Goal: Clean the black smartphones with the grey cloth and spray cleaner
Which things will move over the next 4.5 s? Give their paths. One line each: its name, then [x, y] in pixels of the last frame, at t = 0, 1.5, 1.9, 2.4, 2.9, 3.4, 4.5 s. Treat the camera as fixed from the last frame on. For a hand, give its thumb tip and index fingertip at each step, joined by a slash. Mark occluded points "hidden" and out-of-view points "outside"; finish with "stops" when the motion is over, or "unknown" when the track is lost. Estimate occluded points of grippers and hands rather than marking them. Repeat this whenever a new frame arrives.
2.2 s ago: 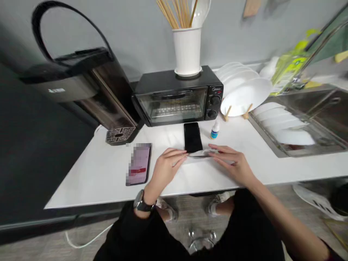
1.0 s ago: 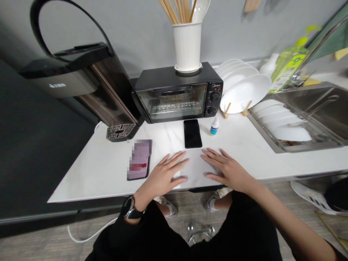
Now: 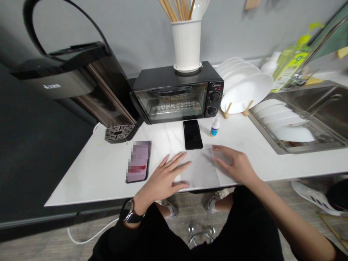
small white spray bottle with blue label: [215, 127] [239, 182] hidden hidden hidden hidden [229, 129]
left hand: [188, 186]/[192, 162] [170, 160]/[165, 171] [169, 162]/[164, 174] [170, 164]/[164, 175] [171, 164]/[164, 176] [173, 166]/[167, 177] [191, 178]/[193, 184]
right hand: [214, 158]/[211, 149] [238, 175]/[229, 157] [210, 162]/[197, 153] [212, 158]/[197, 155] [214, 155]/[202, 154] [213, 158]/[201, 153] [225, 133]/[238, 109]

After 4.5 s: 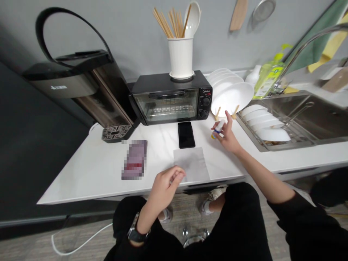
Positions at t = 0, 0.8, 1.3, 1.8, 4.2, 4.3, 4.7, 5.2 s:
black smartphone: [186, 135] [188, 133] [181, 136] [206, 200] hidden [182, 137] [188, 131] [188, 133]
translucent grey phone case with black rim: hidden hidden hidden [208, 203] [209, 194] [215, 191] [225, 191] [214, 172]
left hand: [183, 172]/[184, 178] [197, 136]/[181, 134] [179, 150]/[177, 137] [191, 214]/[197, 189] unknown
right hand: [214, 133]/[225, 112] [217, 148]/[214, 146] [220, 145]/[216, 145] [221, 177]/[207, 182] [232, 187]/[226, 183] [238, 187]/[232, 181] [249, 189]/[242, 183] [235, 167]/[231, 162]

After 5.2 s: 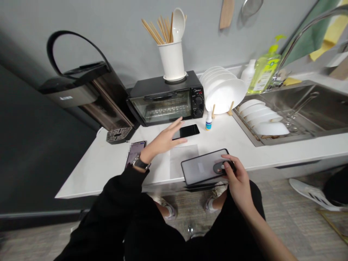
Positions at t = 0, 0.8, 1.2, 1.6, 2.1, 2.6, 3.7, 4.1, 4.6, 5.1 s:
grey cleaning cloth: [183, 157] [189, 158] [190, 151] [178, 158] [181, 159] [182, 158] [184, 158] [183, 158] [187, 155] [187, 151]
translucent grey phone case with black rim: [206, 167] [167, 165] [184, 159] [190, 156] [191, 155] [191, 155] [192, 154] [192, 154] [191, 153] [190, 152]
left hand: [187, 142]/[186, 124] [165, 177]/[155, 162] [183, 170]/[176, 151] [179, 171]/[174, 150] [178, 168]/[176, 150] [179, 169]/[175, 149] [181, 170]/[173, 147] stops
right hand: [224, 161]/[222, 157] [201, 148]/[203, 151] [191, 163]/[192, 149] [169, 192]/[172, 167] [169, 185]/[173, 165] [170, 185]/[172, 166] [180, 178]/[178, 167] [173, 177]/[175, 163] [172, 172]/[181, 155] [176, 168]/[182, 153]

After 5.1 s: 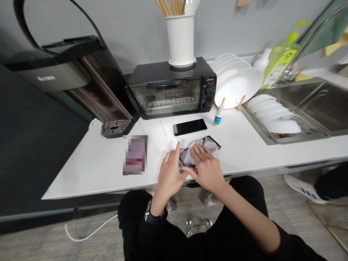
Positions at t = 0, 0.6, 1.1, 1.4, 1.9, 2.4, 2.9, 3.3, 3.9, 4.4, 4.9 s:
grey cleaning cloth: [198, 150] [194, 156] [200, 152] [214, 150] [198, 156] [191, 159] [194, 159] [195, 156] [199, 156] [206, 153] [212, 150]
right hand: [184, 168]/[189, 151] [178, 175]/[184, 156] [183, 169]/[190, 152] [205, 160]/[204, 149] [194, 172]/[190, 163] [183, 181]/[182, 165] [187, 179]/[185, 164] [177, 181]/[180, 162] [192, 173]/[190, 161] [199, 167]/[196, 156] [207, 163]/[203, 152]

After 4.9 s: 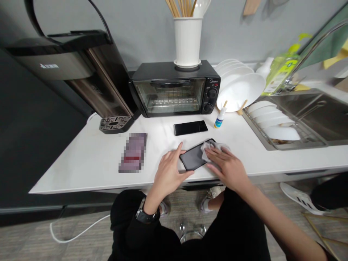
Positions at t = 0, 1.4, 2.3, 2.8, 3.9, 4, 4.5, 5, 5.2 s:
grey cleaning cloth: [212, 151] [193, 155] [192, 152] [193, 150] [189, 153] [191, 156] [191, 155] [191, 152] [206, 150]
translucent grey phone case with black rim: [199, 154] [201, 150] [201, 149] [200, 149] [199, 148] [199, 147] [198, 148] [199, 148] [199, 152]
left hand: [192, 171]/[184, 142] [188, 167]/[183, 142] [186, 166]/[183, 141] [188, 166]/[183, 141] [183, 165]/[182, 141] [186, 165]/[182, 141] [187, 167]/[182, 140] [189, 168]/[187, 141] [192, 169]/[188, 141]
right hand: [206, 164]/[203, 153] [185, 176]/[184, 161] [178, 171]/[184, 154] [180, 167]/[185, 152] [177, 170]/[179, 157] [186, 172]/[183, 161] [176, 177]/[175, 162] [180, 171]/[183, 155] [200, 163]/[197, 154]

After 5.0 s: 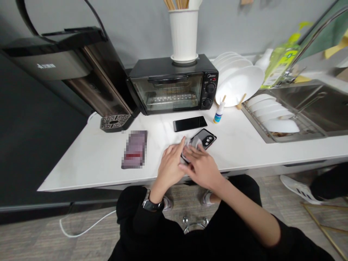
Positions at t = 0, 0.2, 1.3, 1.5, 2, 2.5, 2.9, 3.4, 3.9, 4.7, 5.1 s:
grey cleaning cloth: [191, 146] [206, 145] [213, 139] [191, 148] [191, 148] [191, 147] [210, 138] [207, 137] [206, 139] [202, 148] [191, 153]
right hand: [181, 165]/[184, 150] [201, 157]/[197, 148] [206, 150]/[205, 140] [181, 167]/[185, 151] [182, 167]/[186, 150] [182, 166]/[186, 151] [197, 151]/[200, 141] [198, 149]/[202, 138] [196, 152]/[201, 140] [201, 161]/[201, 149] [183, 183]/[187, 158]

